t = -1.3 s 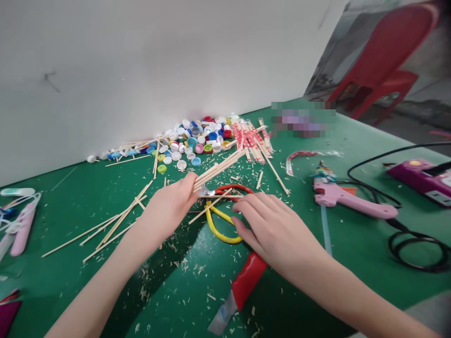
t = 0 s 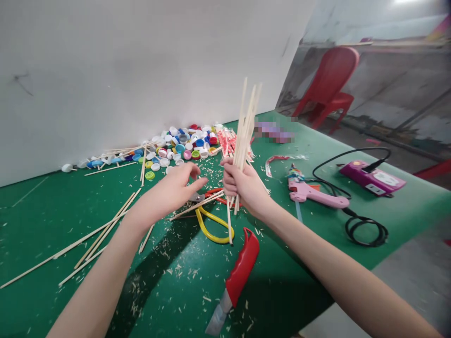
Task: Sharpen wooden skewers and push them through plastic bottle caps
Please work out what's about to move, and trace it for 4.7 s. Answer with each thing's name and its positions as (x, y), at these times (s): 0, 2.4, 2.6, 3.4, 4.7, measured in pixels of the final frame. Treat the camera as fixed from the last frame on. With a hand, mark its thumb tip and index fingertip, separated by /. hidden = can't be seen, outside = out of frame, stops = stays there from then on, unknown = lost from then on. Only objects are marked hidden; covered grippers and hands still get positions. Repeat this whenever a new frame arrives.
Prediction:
bunch of wooden skewers: (241, 152) (249, 136) stops
bunch of wooden skewers: (102, 233) (102, 233) (111, 219) (132, 201) (116, 253)
long wooden skewer: (149, 233) (149, 233) (149, 233) (149, 233) (122, 286)
left hand: (209, 178)/(203, 178) (132, 211)/(122, 198) (123, 231)/(108, 214) (130, 215)/(126, 217) (113, 278)/(101, 288)
right hand: (221, 164)/(224, 166) (246, 231)/(231, 225) unknown

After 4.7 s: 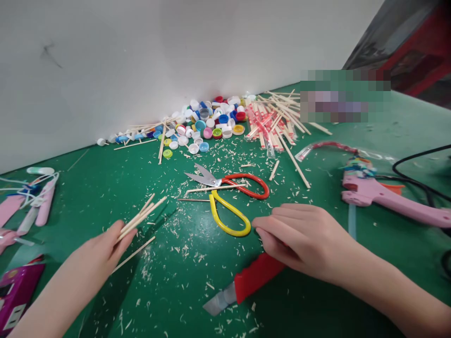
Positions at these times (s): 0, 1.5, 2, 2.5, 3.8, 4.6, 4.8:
bunch of wooden skewers: (134, 223) (290, 123) (290, 123) (290, 123) (290, 123) hidden hidden
small bunch of wooden skewers: (154, 131) (154, 131) hidden hidden (166, 71) (275, 123) (275, 123)
left hand: (129, 244)/(120, 249) (208, 106)/(197, 105) unknown
right hand: (264, 228)/(259, 233) (265, 226)/(274, 241) (265, 224)/(274, 239) (263, 219)/(270, 234) (264, 219)/(273, 233) (262, 224)/(273, 238) (262, 225)/(273, 242)

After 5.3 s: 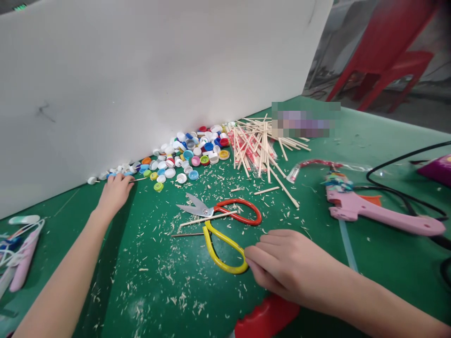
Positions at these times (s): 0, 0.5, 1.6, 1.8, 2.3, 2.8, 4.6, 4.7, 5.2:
red-handled knife: (262, 318) (262, 318) (262, 318) (262, 318) (262, 318) (262, 318) hidden (179, 299) (179, 287)
short wooden skewer: (208, 218) (208, 218) (208, 218) (208, 218) (208, 218) (208, 218) (135, 245) (137, 248) (143, 253)
long wooden skewer: (127, 181) (146, 162) (240, 176) stops
left hand: (132, 183)/(132, 179) (149, 165)/(149, 168) (179, 178)/(173, 181) (176, 178)/(172, 185) (106, 175)/(103, 178) (112, 168)/(109, 170) (136, 236)/(145, 238) (137, 239)/(146, 239) (143, 244)/(152, 243)

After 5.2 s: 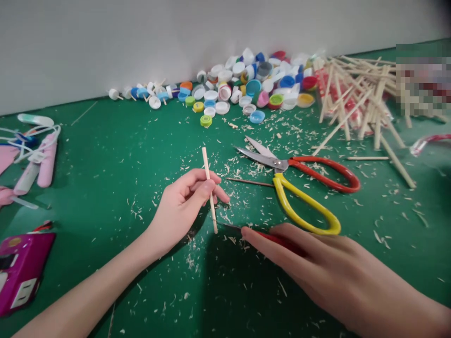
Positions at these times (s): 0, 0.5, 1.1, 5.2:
red-handled knife: (264, 238) (244, 230) (243, 231) (247, 242)
right hand: (294, 252)/(244, 228) (286, 253)/(251, 228) (282, 251)/(249, 226) (294, 274)/(251, 239)

